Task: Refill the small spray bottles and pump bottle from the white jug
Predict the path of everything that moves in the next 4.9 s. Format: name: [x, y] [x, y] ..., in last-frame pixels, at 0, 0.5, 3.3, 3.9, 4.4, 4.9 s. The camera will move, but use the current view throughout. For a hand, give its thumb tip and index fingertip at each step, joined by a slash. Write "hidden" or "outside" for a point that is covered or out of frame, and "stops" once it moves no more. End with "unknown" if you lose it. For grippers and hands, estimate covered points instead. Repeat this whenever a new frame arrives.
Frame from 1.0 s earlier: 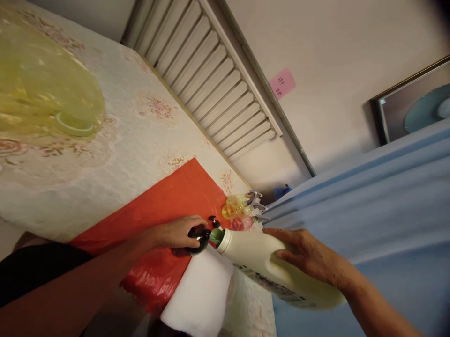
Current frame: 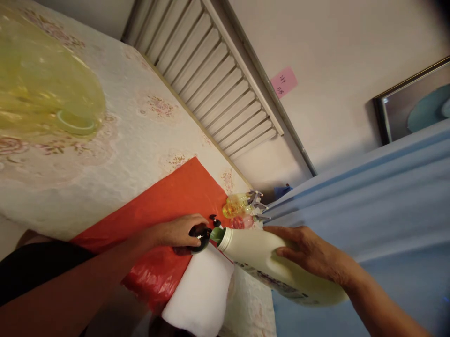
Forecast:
white detergent jug with green spout: [276, 265] [276, 265] [204, 185] stops
black pump head with tube: [217, 222] [217, 222] hidden [219, 221] [249, 216] [239, 226]
left hand: [197, 243]/[208, 233] [198, 243]/[209, 233] [196, 242]/[212, 228] [195, 249]/[213, 222] unknown
right hand: [278, 249]/[263, 229] [278, 248]/[262, 230] [219, 201]/[221, 194] [217, 226]/[218, 218] [242, 219]/[243, 212] [233, 230]/[237, 222]

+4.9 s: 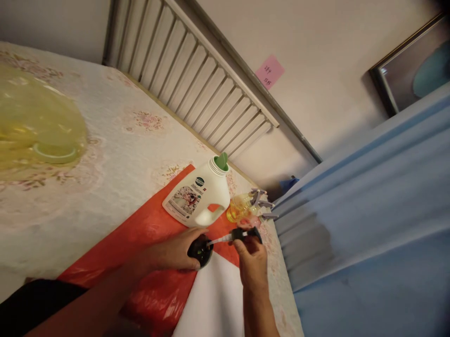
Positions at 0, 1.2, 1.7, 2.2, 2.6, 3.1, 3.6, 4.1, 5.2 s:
dark green round bottle: hidden [198, 251] [198, 251] [198, 250] [198, 253] [236, 232] stops
black pump head with tube: [238, 234] [213, 244] [213, 246] [214, 245] [216, 241] [257, 225] [252, 223] stops
right hand: [233, 239]/[237, 229] [204, 253]/[214, 227] [206, 251]/[214, 231] [195, 259]/[209, 234] [188, 260]/[204, 235] [237, 228]/[247, 224] [240, 232]/[252, 226] [238, 284]/[246, 258] [232, 291]/[243, 264]

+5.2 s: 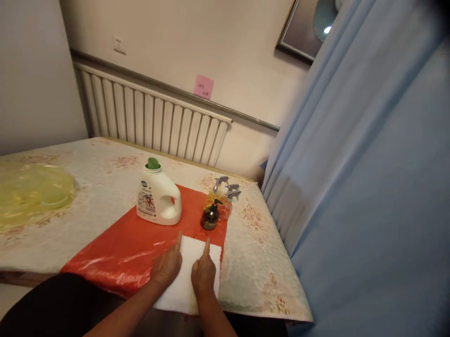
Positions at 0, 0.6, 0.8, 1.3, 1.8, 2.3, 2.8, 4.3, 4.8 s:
white detergent jug with green spout: [158, 196] [158, 196] [158, 196] [158, 196] [154, 199] [150, 201] [139, 223] [137, 219] [137, 219]
left hand: [176, 253]/[179, 235] [176, 254]/[179, 235] [176, 255]/[179, 238] [137, 287]/[144, 291] unknown
right hand: [202, 263]/[210, 240] [201, 264]/[209, 241] [200, 264]/[205, 243] [188, 222]/[189, 217] [171, 202]/[173, 202] [171, 206]/[172, 208] [164, 227]/[165, 230] [202, 219]/[218, 211] [204, 216]/[217, 210]

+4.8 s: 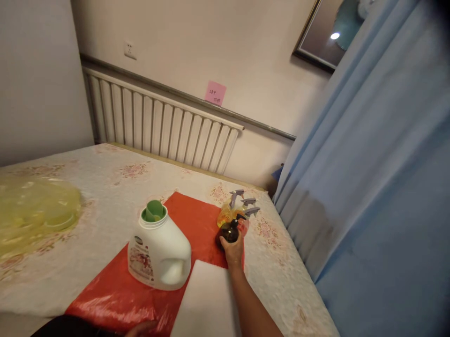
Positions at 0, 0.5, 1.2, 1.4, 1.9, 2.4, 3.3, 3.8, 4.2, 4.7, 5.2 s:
dark green round bottle: [229, 234] [214, 273] [204, 313] [199, 325] outside outside outside outside outside [195, 330] [202, 246]
black pump head with tube: [236, 222] [227, 248] [214, 275] [206, 283] [187, 305] [186, 313] [183, 320] [173, 304] [141, 299] [109, 285] [80, 306]
right hand: [222, 236]/[236, 228] [212, 280]/[224, 251] outside/[214, 279] outside/[208, 285] outside/[193, 300] outside/[196, 299] outside/[194, 303] outside/[200, 298] outside/[201, 296] outside/[204, 288] [197, 268]/[205, 223]

